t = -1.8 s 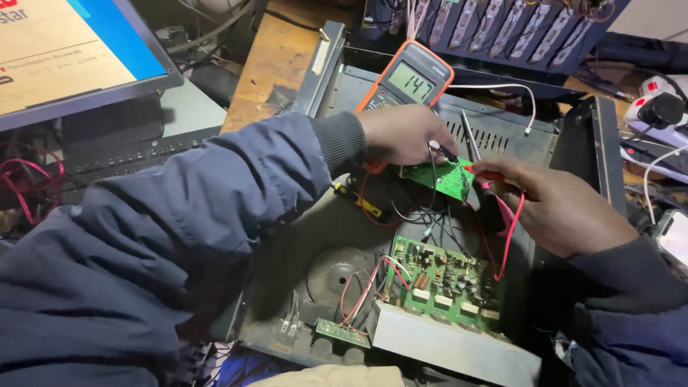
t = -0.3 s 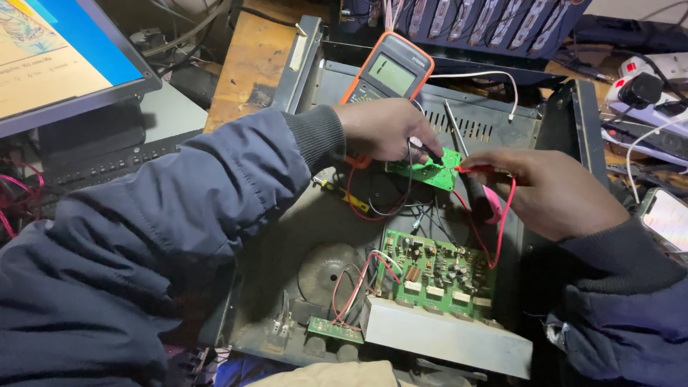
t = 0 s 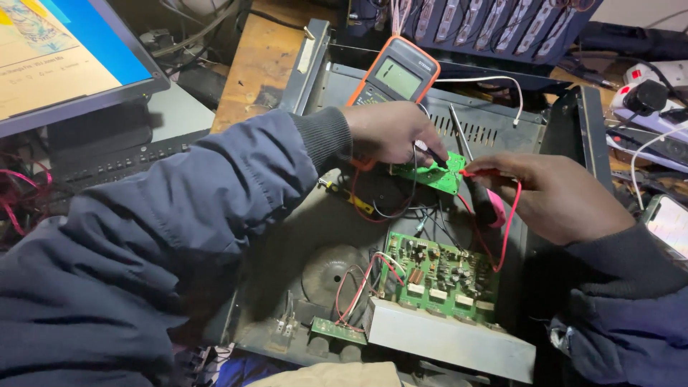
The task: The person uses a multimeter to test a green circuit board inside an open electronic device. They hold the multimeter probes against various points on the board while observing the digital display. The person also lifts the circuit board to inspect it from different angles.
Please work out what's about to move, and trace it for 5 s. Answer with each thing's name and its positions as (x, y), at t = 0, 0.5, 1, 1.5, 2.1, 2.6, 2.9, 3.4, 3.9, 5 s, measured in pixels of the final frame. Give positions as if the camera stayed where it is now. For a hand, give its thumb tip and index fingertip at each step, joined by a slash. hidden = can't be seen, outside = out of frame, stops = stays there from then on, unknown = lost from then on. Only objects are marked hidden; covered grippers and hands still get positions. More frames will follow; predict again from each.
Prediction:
red multimeter probe: (486, 173) (486, 171) (478, 175) (447, 186) (456, 185) stops
black multimeter probe: (432, 155) (430, 133) (380, 188) (392, 189) (402, 192) (401, 190) (399, 190) (401, 191) (399, 189) (392, 196)
left hand: (427, 161)/(448, 159) (423, 138)/(439, 145) (361, 197)/(406, 189) (367, 187)/(410, 186) (380, 193)/(412, 189) (373, 190)/(414, 190) (371, 189)/(414, 191) (371, 191)/(414, 191) (370, 191)/(414, 191) (360, 214)/(411, 198)
right hand: (485, 189)/(469, 174) (486, 177)/(472, 167) (473, 184)/(466, 174) (453, 197)/(444, 186) (495, 202)/(462, 179) (494, 205)/(462, 183) (495, 204)/(461, 182) (495, 205)/(462, 181) (501, 210)/(462, 181) (500, 214)/(462, 182)

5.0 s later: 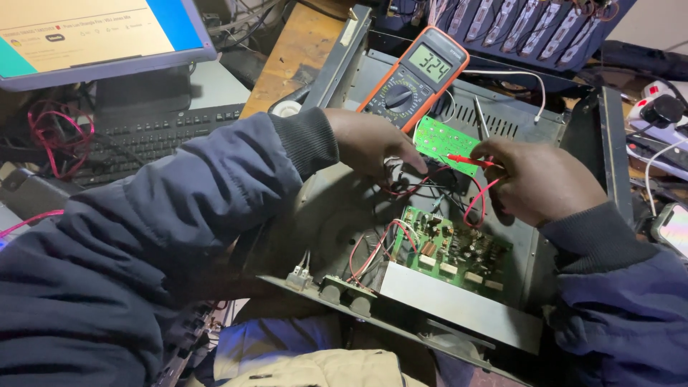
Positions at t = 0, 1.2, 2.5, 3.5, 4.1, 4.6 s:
small green circuit board: (447, 144) (447, 144) (511, 86) (490, 82) stops
red multimeter probe: (472, 161) (447, 144) (563, 56) (530, 76) (509, 103) (511, 104)
black multimeter probe: (411, 166) (402, 147) (441, 100) (448, 60) (446, 68) (444, 64)
left hand: (380, 178)/(428, 170) (378, 145)/(413, 148) (439, 114)/(453, 112) (458, 71)/(472, 56) (452, 71)/(477, 60) (459, 66)/(479, 64)
right hand: (513, 188)/(478, 159) (486, 178)/(445, 146) (491, 118)/(544, 71) (537, 74)/(526, 71) (488, 97)/(479, 97) (491, 93)/(477, 101)

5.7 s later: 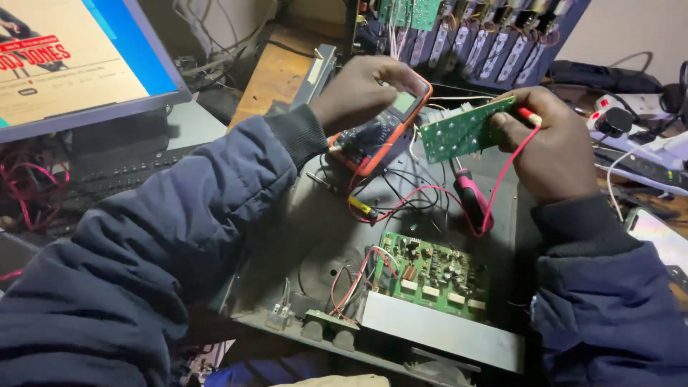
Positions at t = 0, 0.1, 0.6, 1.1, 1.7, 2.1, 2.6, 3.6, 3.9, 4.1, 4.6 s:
small green circuit board: (466, 130) (465, 133) (448, 86) (443, 82) (442, 86) (442, 86) (443, 88) (441, 88) (442, 87) (441, 86) (437, 84)
red multimeter probe: (526, 113) (523, 113) (558, 106) (485, 125) (489, 123) (489, 123) (487, 123) (486, 122) (489, 124) (487, 124) (475, 127)
black multimeter probe: (398, 87) (422, 97) (401, 119) stops
left hand: (391, 96)/(425, 95) (427, 113)/(447, 95) (413, 117)/(428, 105) (406, 116)/(424, 99) (405, 117)/(409, 107) (405, 116)/(409, 106) (410, 113)/(396, 100) (408, 114)/(397, 101) (409, 113)/(394, 100) (408, 114)/(411, 108) (405, 110)/(393, 98)
right hand: (499, 119)/(498, 111) (499, 117)/(496, 109) (529, 83)/(517, 84) (462, 114)/(454, 126) (468, 109)/(459, 123) (468, 109)/(460, 123) (465, 111)/(457, 122) (466, 107)/(457, 118) (468, 110)/(459, 122) (465, 110)/(457, 122) (454, 120)/(446, 127)

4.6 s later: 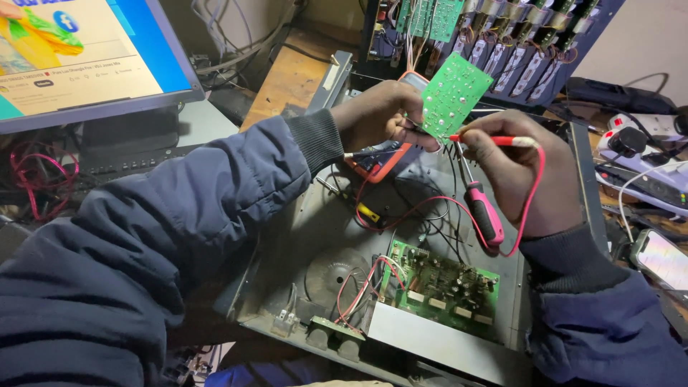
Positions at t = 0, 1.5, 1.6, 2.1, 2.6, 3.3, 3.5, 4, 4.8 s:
small green circuit board: (455, 95) (452, 169) (461, 162) (451, 173) (444, 182) (438, 187) (437, 187) (442, 196) (421, 207)
red multimeter probe: (493, 140) (494, 175) (502, 171) (492, 179) (495, 179) (492, 183) (490, 183) (490, 183) (463, 177)
black multimeter probe: (417, 128) (400, 145) (410, 144) (425, 126) (425, 132) (424, 137) (423, 138) (420, 149) (406, 157)
left hand: (421, 119)/(410, 106) (413, 150)/(430, 141) (410, 154)/(437, 135) (431, 142)/(440, 134) (431, 149)/(441, 146) (425, 151)/(438, 149) (424, 150)/(437, 151) (420, 161)/(431, 159) (366, 169)/(365, 171)
right hand: (471, 132)/(463, 138) (458, 176)/(486, 184) (464, 170)/(481, 183) (458, 174)/(467, 185) (460, 173)/(476, 188) (456, 178)/(472, 194) (453, 177)/(482, 211) (456, 179)/(473, 198) (455, 181)/(450, 176)

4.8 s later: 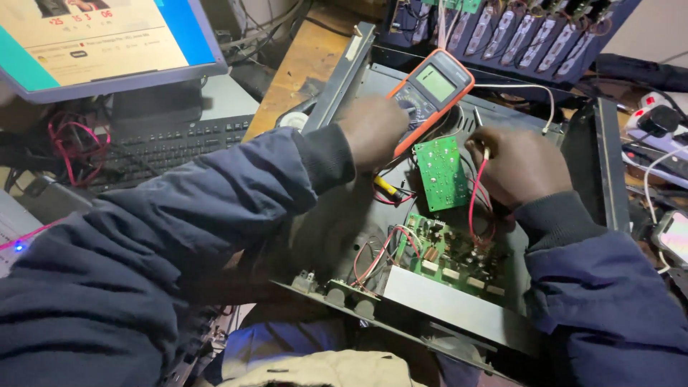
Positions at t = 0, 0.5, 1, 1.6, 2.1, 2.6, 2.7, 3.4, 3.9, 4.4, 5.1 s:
red multimeter probe: (484, 148) (501, 135) (482, 140) (416, 212) (353, 282) (458, 280) (477, 279) (456, 158) (463, 155) (467, 161) (467, 170)
black multimeter probe: (427, 128) (418, 134) (427, 134) (422, 142) (419, 149) (423, 152) (422, 154) (417, 148) (420, 147) (424, 152) (423, 154)
left hand: (387, 140)/(386, 143) (399, 127)/(407, 131) (407, 135)/(425, 135) (401, 139)/(426, 137) (397, 144)/(411, 147) (398, 139)/(412, 150) (401, 143)/(414, 152) (392, 142)/(421, 151) (402, 138)/(417, 153) (403, 148)/(429, 153) (400, 144)/(421, 160)
right hand: (476, 151)/(471, 147) (482, 131)/(480, 128) (475, 142)/(475, 139) (404, 261)/(399, 268) (340, 348)/(338, 363) unknown

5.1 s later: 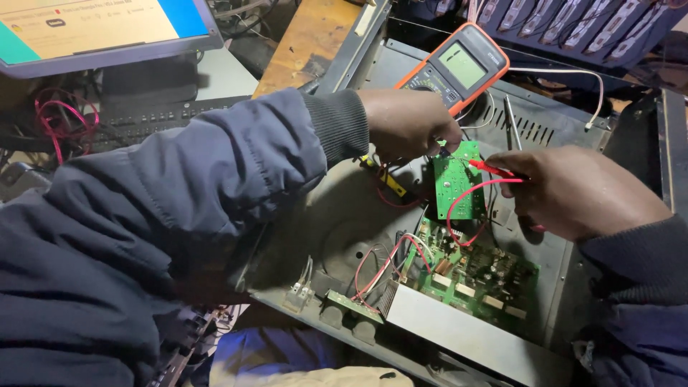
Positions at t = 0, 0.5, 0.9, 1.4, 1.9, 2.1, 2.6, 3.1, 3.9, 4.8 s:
black multimeter probe: (443, 151) (444, 147) (452, 142) (444, 135) (443, 141) (441, 143) (442, 143) (447, 143) (453, 147) (449, 142)
left hand: (417, 138)/(440, 157) (419, 130)/(435, 153) (416, 128)/(441, 148) (414, 129)/(449, 143) (410, 135)/(440, 150) (412, 130)/(449, 144) (409, 136)/(450, 146) (423, 135)/(457, 143) (433, 132)/(463, 140) (423, 138)/(454, 153)
right hand: (522, 191)/(477, 174) (518, 189)/(486, 155) (528, 192)/(482, 163) (526, 181)/(498, 158) (513, 187)/(480, 156) (514, 191)/(473, 161) (515, 201)/(473, 162) (527, 193)/(486, 157) (528, 197)/(483, 163) (531, 217)/(487, 155)

